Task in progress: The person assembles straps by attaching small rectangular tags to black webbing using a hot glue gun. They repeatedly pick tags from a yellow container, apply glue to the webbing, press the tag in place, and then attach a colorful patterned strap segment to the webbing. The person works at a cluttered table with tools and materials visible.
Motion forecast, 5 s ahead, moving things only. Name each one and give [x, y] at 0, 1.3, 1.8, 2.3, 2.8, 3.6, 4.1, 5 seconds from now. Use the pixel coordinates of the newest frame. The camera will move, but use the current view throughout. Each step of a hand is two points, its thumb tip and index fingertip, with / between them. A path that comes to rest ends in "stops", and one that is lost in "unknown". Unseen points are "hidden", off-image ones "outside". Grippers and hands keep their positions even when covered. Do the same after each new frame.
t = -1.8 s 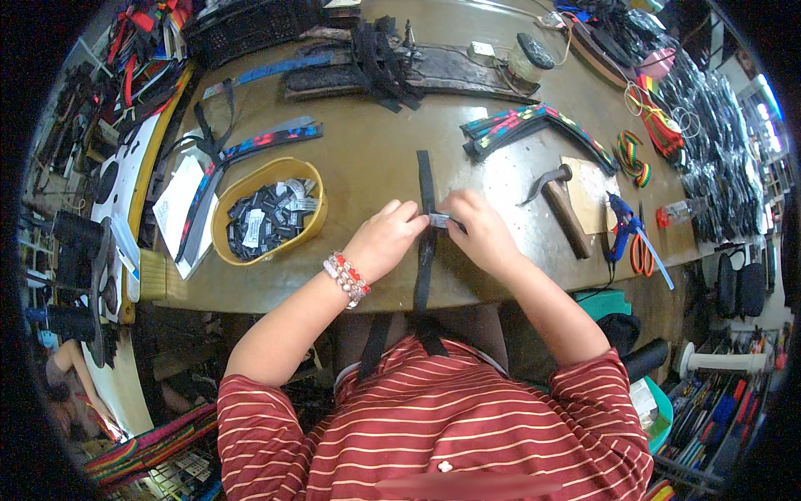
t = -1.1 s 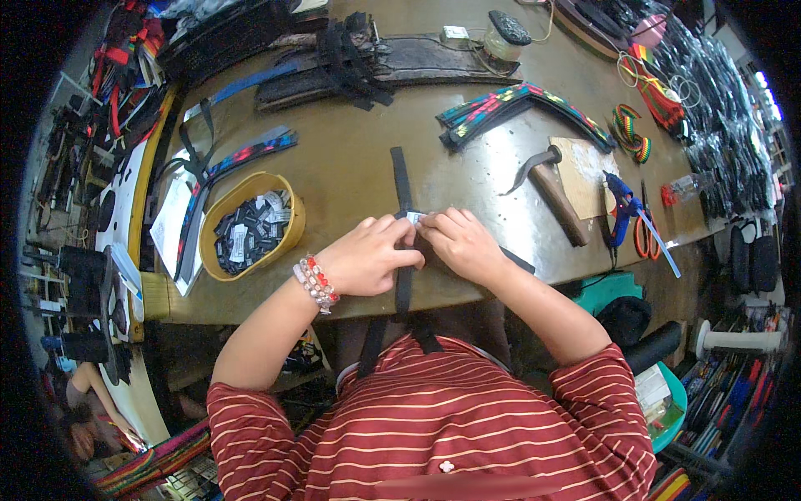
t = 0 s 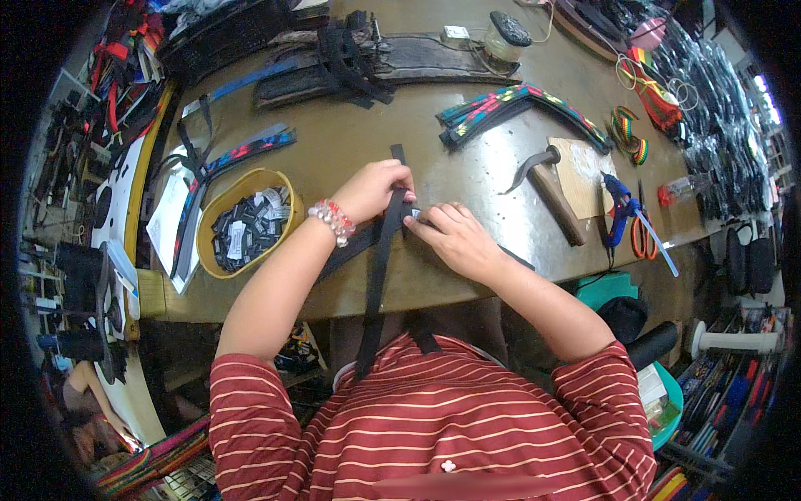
wooden-handled hammer: [552, 193] [499, 193] [542, 172] stops
black webbing strip: [393, 218] [430, 178] [296, 151] [189, 142] stops
blue and pink patterned strap: [403, 210] [445, 252] [224, 92] [196, 174] stops
left hand: [407, 193]/[403, 188] [466, 307]/[466, 280] [193, 132]/[203, 128] outside unknown
right hand: [431, 241]/[418, 224] [510, 216]/[508, 178] [547, 190]/[552, 166] [584, 473]/[632, 493] unknown

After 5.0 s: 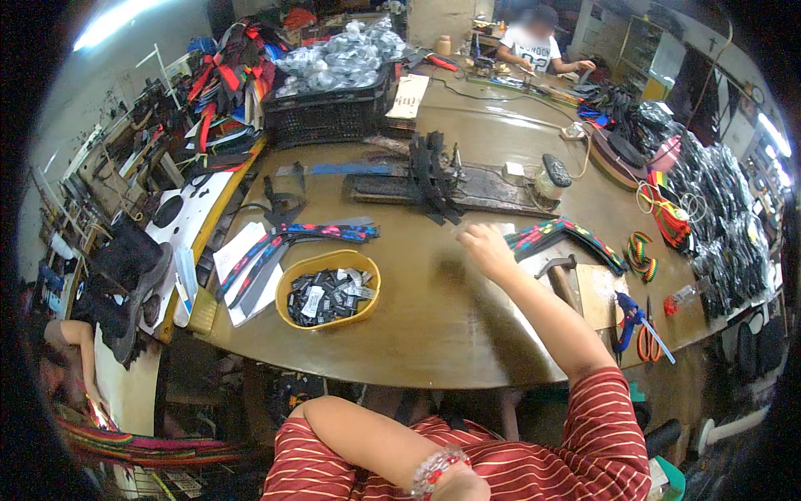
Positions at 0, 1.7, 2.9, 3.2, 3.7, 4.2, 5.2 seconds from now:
blue hot glue gun: [630, 316] [630, 316] [630, 315] [630, 289] [519, 299] [639, 304] [634, 319]
left hand: outside [480, 225]/[479, 228] [475, 330]/[475, 286] [478, 330]/[477, 286] [483, 333]/[474, 273] [480, 330]/[471, 268] [463, 297]/[455, 257]
right hand: [466, 245]/[466, 240] [477, 412]/[471, 402] [619, 323]/[641, 323] [620, 304]/[635, 302] [511, 314]/[525, 300] [622, 299]/[627, 297] [571, 245]/[574, 231]

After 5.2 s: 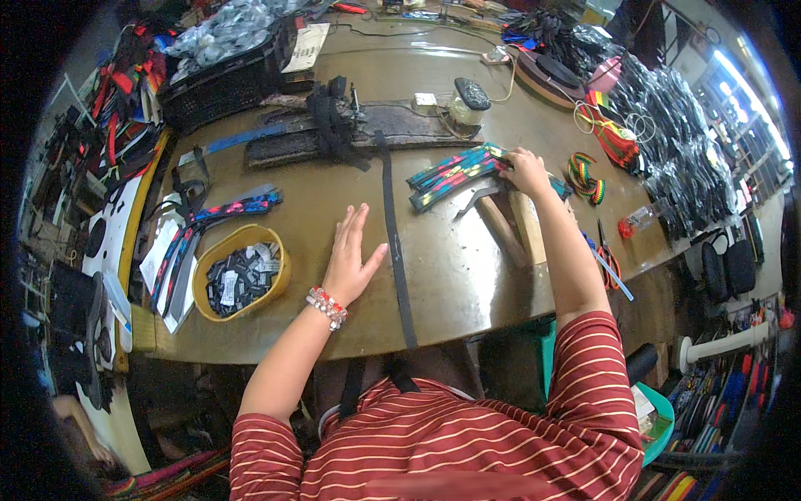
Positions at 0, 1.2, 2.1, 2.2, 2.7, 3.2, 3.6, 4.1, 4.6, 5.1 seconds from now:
blue hot glue gun: [589, 247] [589, 247] [590, 217] [568, 203] [443, 251] [424, 250] [584, 246] [577, 252] stops
teal, yellow and pink patterned strap: [501, 153] [399, 248] stops
small rectangular tag: hidden hidden hidden hidden hidden hidden hidden hidden [409, 300] [406, 251]
left hand: [383, 248]/[365, 206] [377, 262]/[372, 258] [379, 261]/[391, 241] [380, 259]/[386, 236] [388, 260]/[387, 233] [391, 263]/[389, 235] [244, 255]/[243, 253] [259, 266]/[255, 258] [406, 302]/[400, 291] [414, 351]/[417, 319]
right hand: [503, 172]/[506, 157] [417, 257]/[412, 247] [575, 227]/[590, 230] [557, 227]/[573, 221] [438, 269]/[457, 251] [454, 250]/[455, 231] [574, 258]/[588, 257] [492, 277]/[496, 272] [410, 293]/[408, 286] [406, 247]/[409, 226]

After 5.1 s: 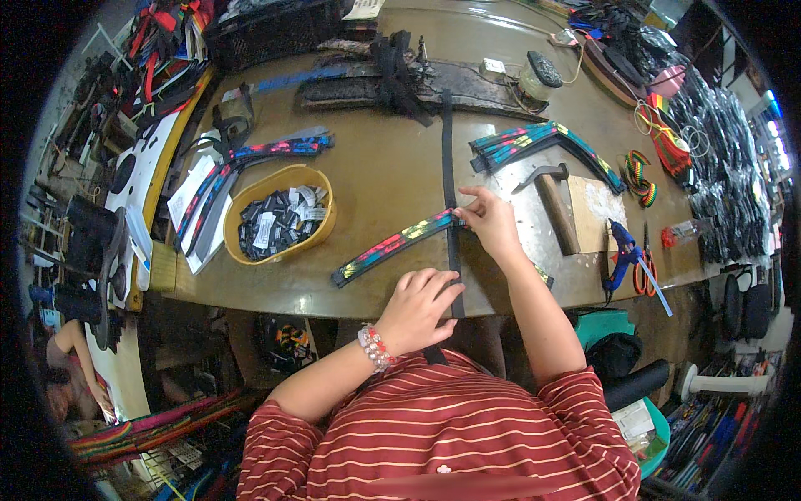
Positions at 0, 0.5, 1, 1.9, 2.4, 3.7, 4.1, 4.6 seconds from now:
wooden-handled hammer: [556, 209] [556, 209] [556, 209] [554, 202] [501, 271] [563, 237] stops
black webbing strip: [451, 207] [451, 209] [447, 174] [448, 161] [476, 191] [430, 149] stops
teal, yellow and pink patterned strap: [452, 217] [453, 217] [449, 219] [448, 220] [457, 258] [401, 184] stops
left hand: [450, 320]/[460, 288] [451, 278]/[459, 265] [452, 198]/[445, 196] [428, 237]/[421, 222] [428, 275]/[427, 265] [435, 290]/[429, 285] [444, 279]/[437, 275] [453, 278]/[445, 274]
right hand: [457, 212]/[464, 190] [478, 240]/[465, 224] [474, 246]/[460, 230] [537, 194]/[547, 163] [498, 283]/[503, 248] [484, 262]/[484, 258] [499, 307]/[498, 302] [496, 260]/[501, 254]

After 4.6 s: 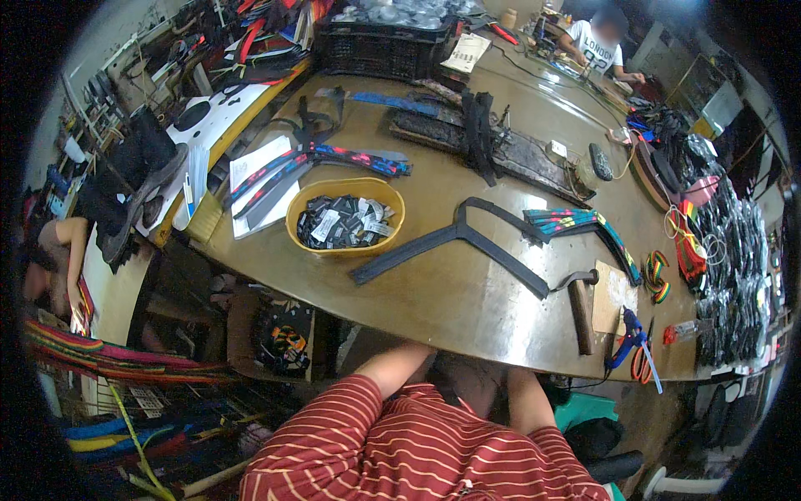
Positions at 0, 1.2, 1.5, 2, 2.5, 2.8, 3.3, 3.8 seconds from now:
left hand: [466, 331]/[458, 326] [442, 361]/[442, 349] [426, 359]/[426, 347] [352, 327]/[356, 319] [362, 301]/[361, 296] [339, 343]/[339, 337] [378, 282]/[374, 276] [360, 318]/[361, 316]
right hand: [508, 326]/[513, 322] [505, 363]/[504, 367] [503, 378]/[497, 380] [476, 396]/[476, 385] [413, 332]/[417, 325] [414, 350]/[415, 343] [430, 319]/[434, 313] [424, 334]/[426, 329]

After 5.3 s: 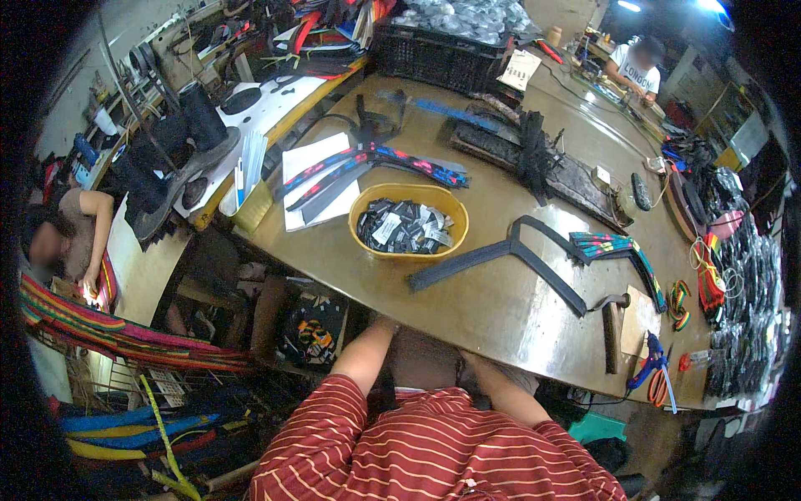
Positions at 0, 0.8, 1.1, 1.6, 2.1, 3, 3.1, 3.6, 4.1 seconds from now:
black webbing strip: [541, 227] [541, 227] [541, 227] [548, 234] [550, 256] [531, 296] [530, 296] [530, 306] [527, 303]
teal, yellow and pink patterned strap: [513, 245] [513, 245] [513, 245] [517, 281] [524, 305] stops
left hand: [413, 295]/[411, 289] [366, 358]/[373, 352] [355, 383]/[357, 375] [518, 315]/[518, 278] [526, 299]/[530, 272] [527, 298]/[530, 292] [528, 298]/[530, 292] [523, 304]/[528, 299] [519, 317]/[521, 313]
right hand: [453, 331]/[456, 329] [453, 368]/[455, 365] [461, 386]/[455, 382] [555, 331]/[556, 322] [556, 247]/[562, 248] [536, 289]/[537, 287] [534, 286]/[536, 285] [533, 320]/[536, 312] [534, 320]/[535, 306]

